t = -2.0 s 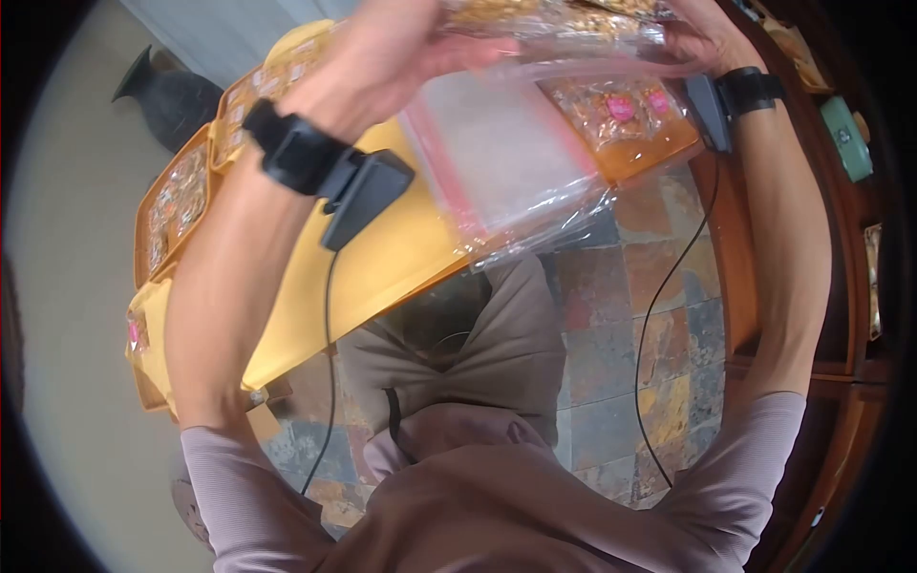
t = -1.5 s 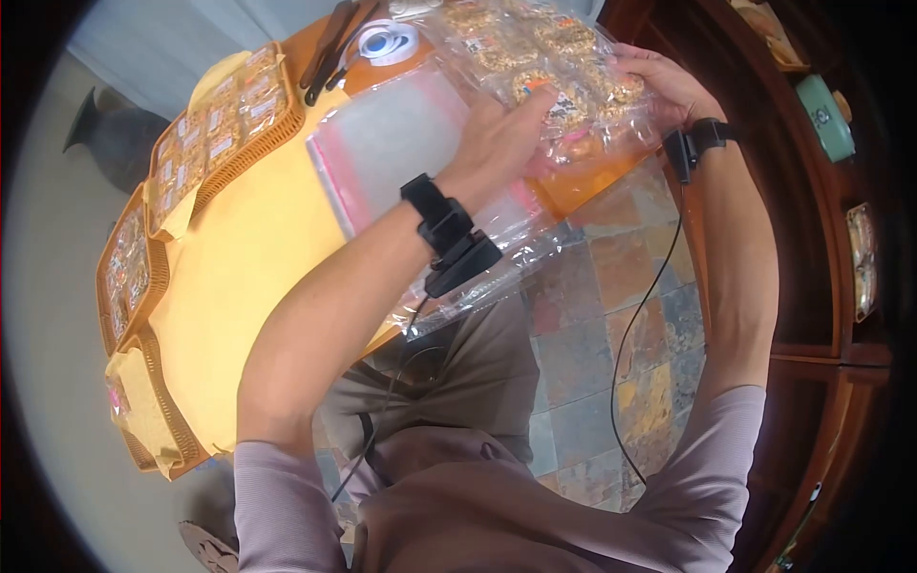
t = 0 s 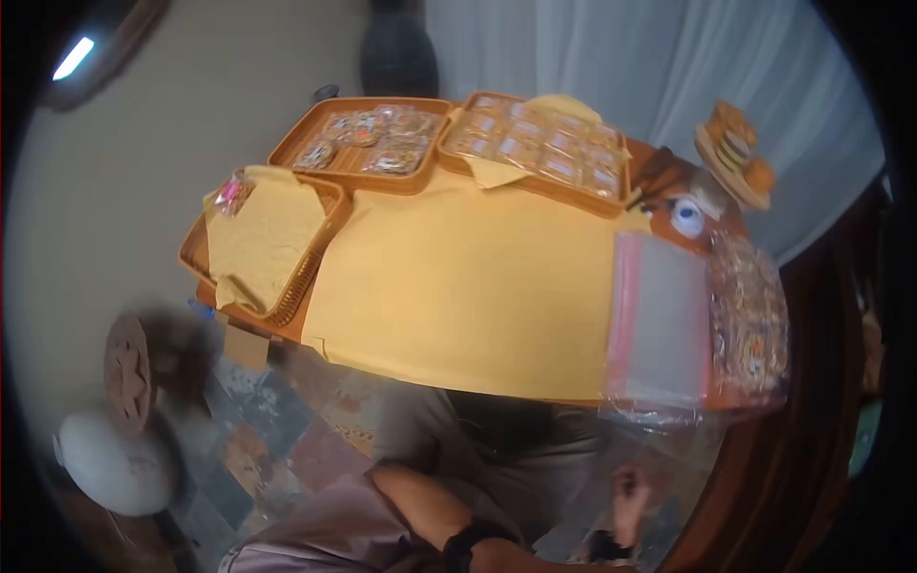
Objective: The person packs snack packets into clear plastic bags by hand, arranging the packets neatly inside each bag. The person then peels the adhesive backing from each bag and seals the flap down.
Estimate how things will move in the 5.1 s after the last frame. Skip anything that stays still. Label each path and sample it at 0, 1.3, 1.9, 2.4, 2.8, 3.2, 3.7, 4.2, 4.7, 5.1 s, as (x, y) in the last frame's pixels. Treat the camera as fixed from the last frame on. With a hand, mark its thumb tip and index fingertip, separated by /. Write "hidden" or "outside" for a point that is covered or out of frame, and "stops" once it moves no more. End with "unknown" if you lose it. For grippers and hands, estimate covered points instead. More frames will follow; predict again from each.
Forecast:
left hand: outside (402, 419)/(422, 404) (385, 403)/(404, 390) (397, 445)/(416, 430) (424, 496)/(442, 478) (442, 528)/(458, 506) (476, 543)/(491, 523) (460, 555)/(475, 535) (464, 536)/(479, 516) (459, 533)/(474, 514)
right hand: (618, 475)/(619, 473) (502, 356)/(504, 351) (511, 356)/(510, 349) (506, 353)/(505, 344) (500, 355)/(501, 347) stops

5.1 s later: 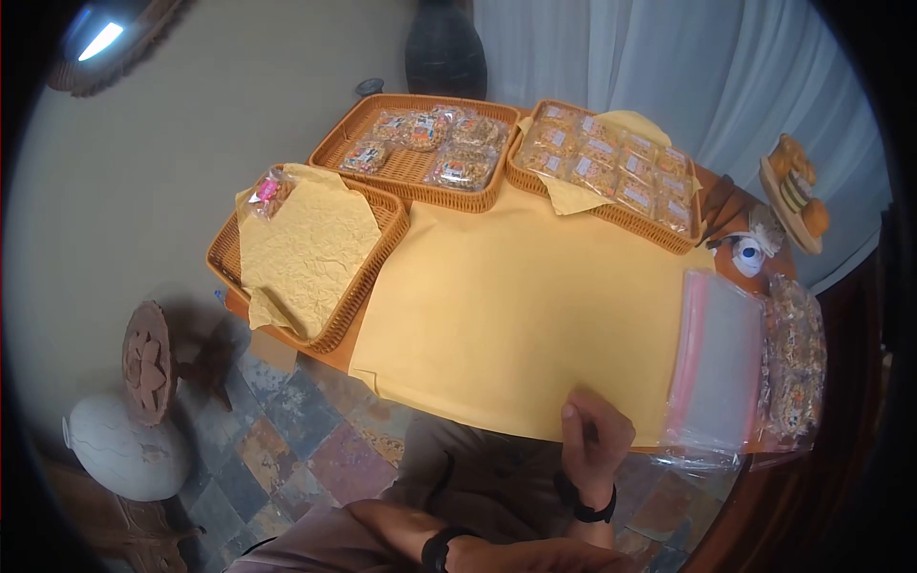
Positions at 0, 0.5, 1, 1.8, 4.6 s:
empty clear plastic bag with adhesive strip: hidden hidden hidden (714, 375) (546, 323)
left hand: outside outside/(554, 565) (475, 326)/(477, 341) (632, 541)/(631, 520) unknown
right hand: (568, 404)/(572, 402) (570, 407)/(573, 401) (568, 405)/(572, 400) (677, 440)/(698, 422) (582, 394)/(598, 377)

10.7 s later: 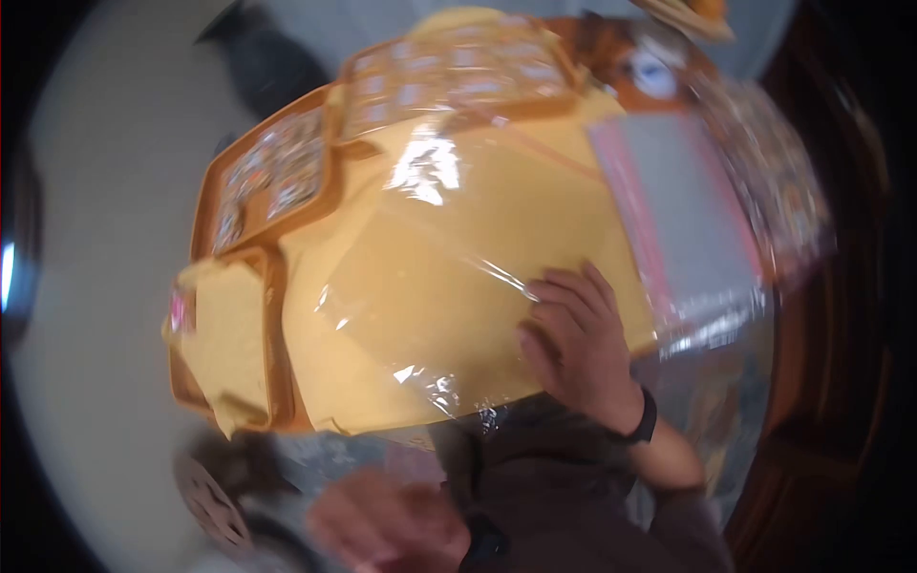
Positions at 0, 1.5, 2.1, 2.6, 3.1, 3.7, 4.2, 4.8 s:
empty clear plastic bag with adhesive strip: (466, 265) (506, 271) (509, 270) (508, 269) hidden hidden hidden (504, 270)

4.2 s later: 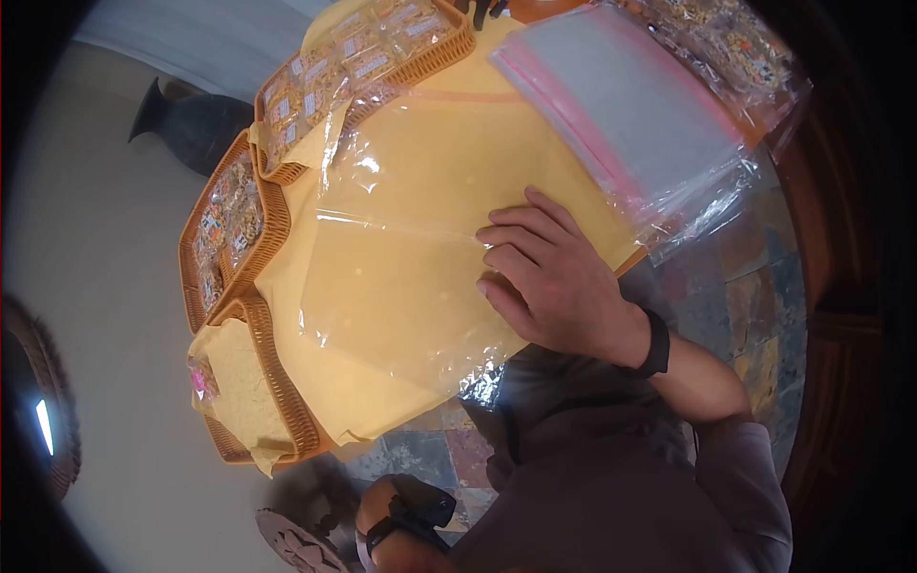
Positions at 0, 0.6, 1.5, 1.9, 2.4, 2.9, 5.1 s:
left hand: outside/(507, 566) outside outside outside outside outside outside

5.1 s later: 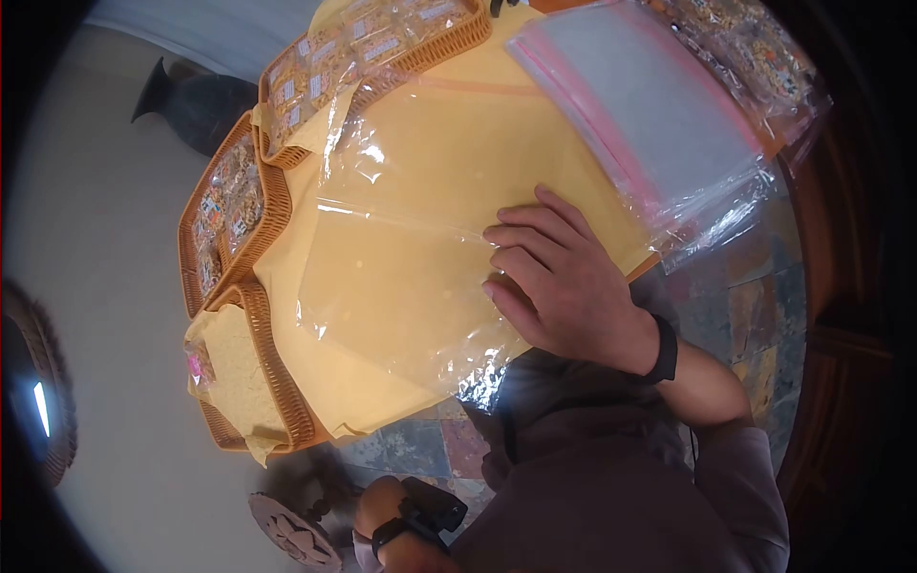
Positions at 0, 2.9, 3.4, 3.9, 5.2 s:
empty clear plastic bag with adhesive strip: hidden (446, 228) (446, 228) (445, 228) (408, 258)
left hand: outside outside outside outside (316, 327)/(327, 319)

